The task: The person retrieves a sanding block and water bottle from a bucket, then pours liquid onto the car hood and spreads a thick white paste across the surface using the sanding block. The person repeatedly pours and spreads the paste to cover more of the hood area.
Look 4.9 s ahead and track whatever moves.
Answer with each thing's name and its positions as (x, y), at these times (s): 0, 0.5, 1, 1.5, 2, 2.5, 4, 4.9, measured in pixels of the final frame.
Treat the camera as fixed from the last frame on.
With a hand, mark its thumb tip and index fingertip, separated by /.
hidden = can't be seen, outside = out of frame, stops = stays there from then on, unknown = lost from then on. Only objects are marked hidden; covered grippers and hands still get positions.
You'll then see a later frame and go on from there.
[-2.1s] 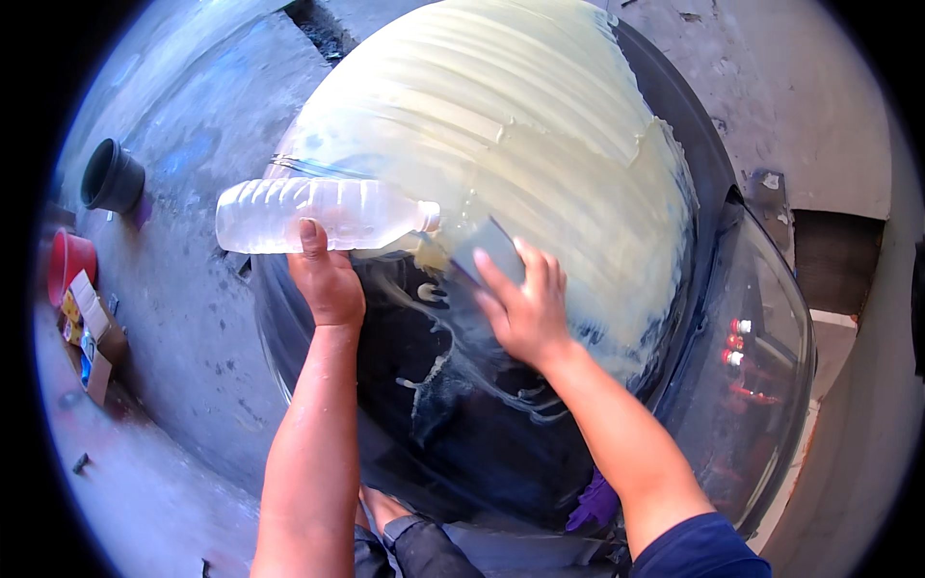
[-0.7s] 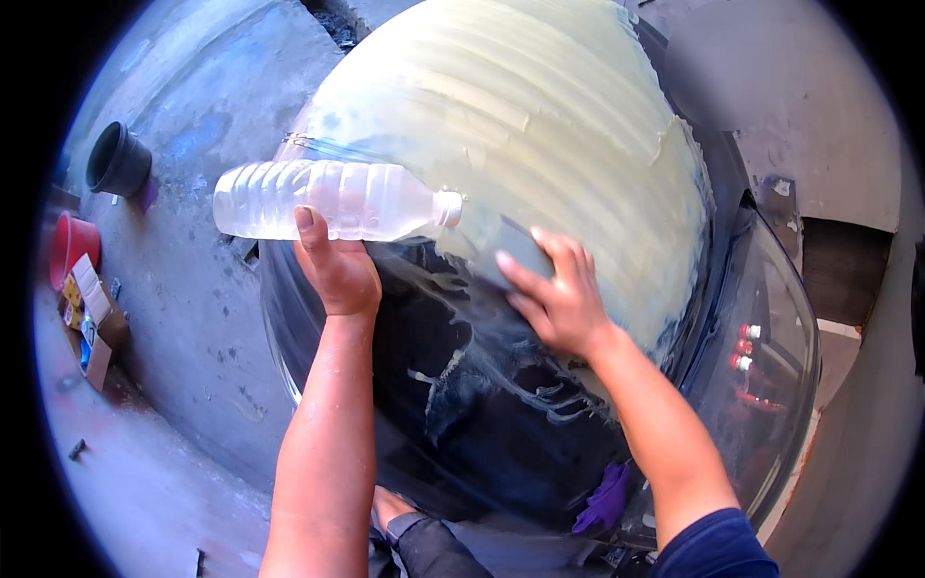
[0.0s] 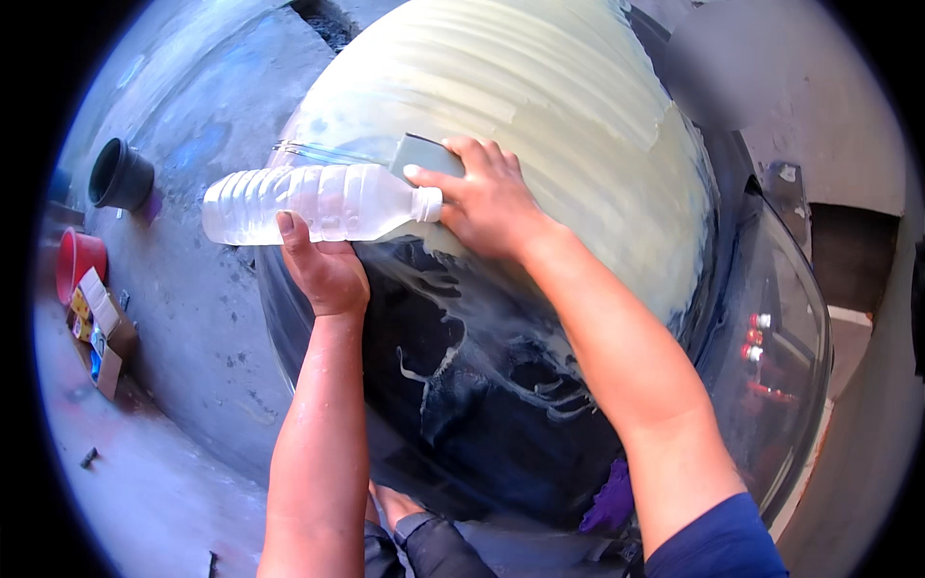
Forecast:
clear plastic water bottle: (318, 204) (337, 194) (343, 191) (345, 192) (342, 192) (346, 191) hidden (320, 182)
purple and grey sanding block: (431, 166) (490, 137) (513, 131) (521, 132) (528, 136) (533, 147) (615, 185) (559, 385)
left hand: (279, 217)/(297, 178) (308, 200)/(318, 172) (320, 195)/(329, 171) stops
right hand: (450, 218)/(426, 184) (491, 187)/(481, 148) (508, 175)/(505, 138) (512, 176)/(510, 140) (519, 181)/(519, 145) (521, 193)/(520, 155) (598, 210)/(609, 181) (545, 416)/(557, 386)

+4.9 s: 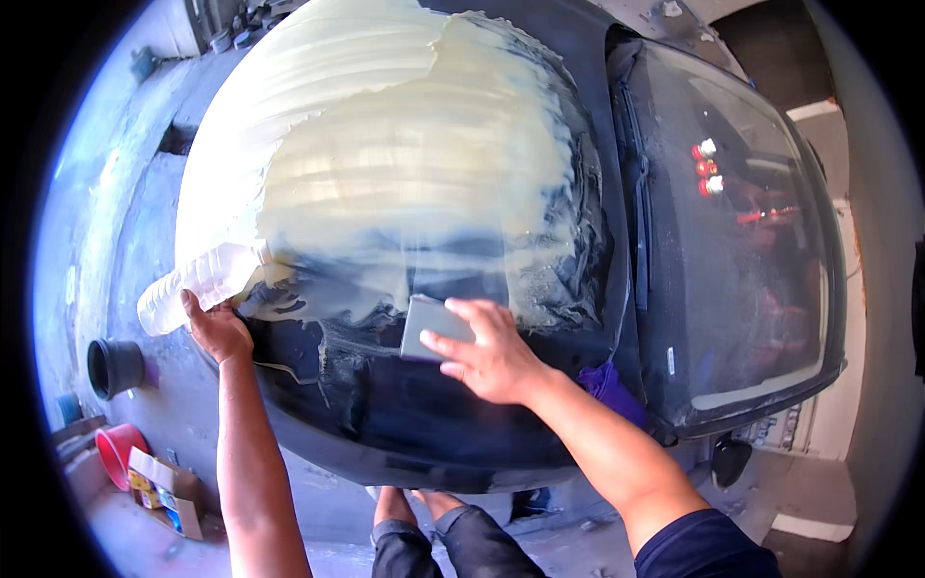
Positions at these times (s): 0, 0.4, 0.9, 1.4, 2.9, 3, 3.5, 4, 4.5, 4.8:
clear plastic water bottle: (202, 285) (236, 269) (501, 350) (535, 370) (530, 419) (524, 421) (534, 404) (490, 413) (568, 349) (597, 300)
purple and grey sanding block: (439, 329) (567, 316) (555, 381) (574, 387) (576, 438) (571, 440) (591, 424) (551, 429) (619, 378) (634, 327)
left hand: (183, 290)/(192, 272) (249, 279)/(230, 257) (461, 353)/(514, 333) (485, 345)/(522, 291) (463, 269)/(436, 216) (435, 260)/(403, 210) (551, 290)/(543, 234) (322, 199)/(279, 175) (573, 257)/(576, 209) (461, 153)/(435, 112)
right hand: (449, 364)/(430, 332) (596, 309)/(559, 295) (597, 372)/(532, 346) (608, 389)/(561, 356) (613, 441)/(556, 412) (606, 443)/(547, 417) (629, 421)/(578, 387) (595, 426)/(540, 405) (657, 391)/(627, 355) (672, 340)/(640, 291)

